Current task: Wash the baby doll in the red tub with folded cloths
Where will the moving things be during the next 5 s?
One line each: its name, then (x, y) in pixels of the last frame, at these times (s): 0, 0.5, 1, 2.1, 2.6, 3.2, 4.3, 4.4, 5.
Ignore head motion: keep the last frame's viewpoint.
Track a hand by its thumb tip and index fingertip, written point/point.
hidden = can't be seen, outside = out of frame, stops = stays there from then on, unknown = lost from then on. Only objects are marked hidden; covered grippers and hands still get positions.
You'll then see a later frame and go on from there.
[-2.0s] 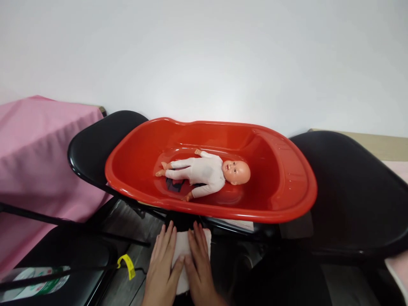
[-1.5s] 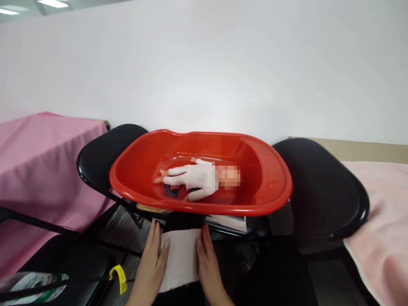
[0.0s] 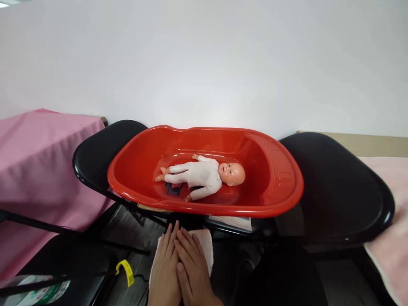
white folded cloth: (187, 253) (181, 258) (180, 256) (177, 258) (177, 255) (175, 259) (178, 257) stops
left hand: (182, 253)/(184, 230) (171, 255)/(166, 229) (172, 249)/(174, 225) (157, 244)/(156, 224) (170, 252)/(170, 228) (174, 278)/(178, 235) outside/(178, 233) (179, 299)/(178, 231) (161, 293)/(162, 239)
right hand: (177, 268)/(172, 243) (188, 253)/(195, 228) (180, 263)/(179, 235) (193, 245)/(195, 227) (182, 252)/(186, 227) (170, 296)/(169, 239) (180, 301)/(174, 236) (176, 295)/(173, 235) (183, 285)/(197, 232)

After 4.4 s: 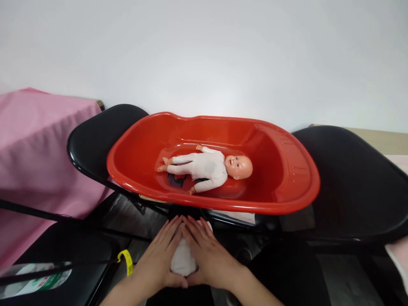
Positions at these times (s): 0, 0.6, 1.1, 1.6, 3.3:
white folded cloth: (184, 251) (183, 247) (182, 253) (184, 248) (220, 231)
left hand: (184, 290)/(184, 225) (167, 286)/(166, 232) (171, 299)/(182, 232) (177, 285)/(173, 231) (213, 256)/(206, 232)
right hand: (183, 288)/(178, 229) (188, 277)/(201, 225) (186, 301)/(179, 233) (186, 281)/(195, 226) (235, 264)/(227, 227)

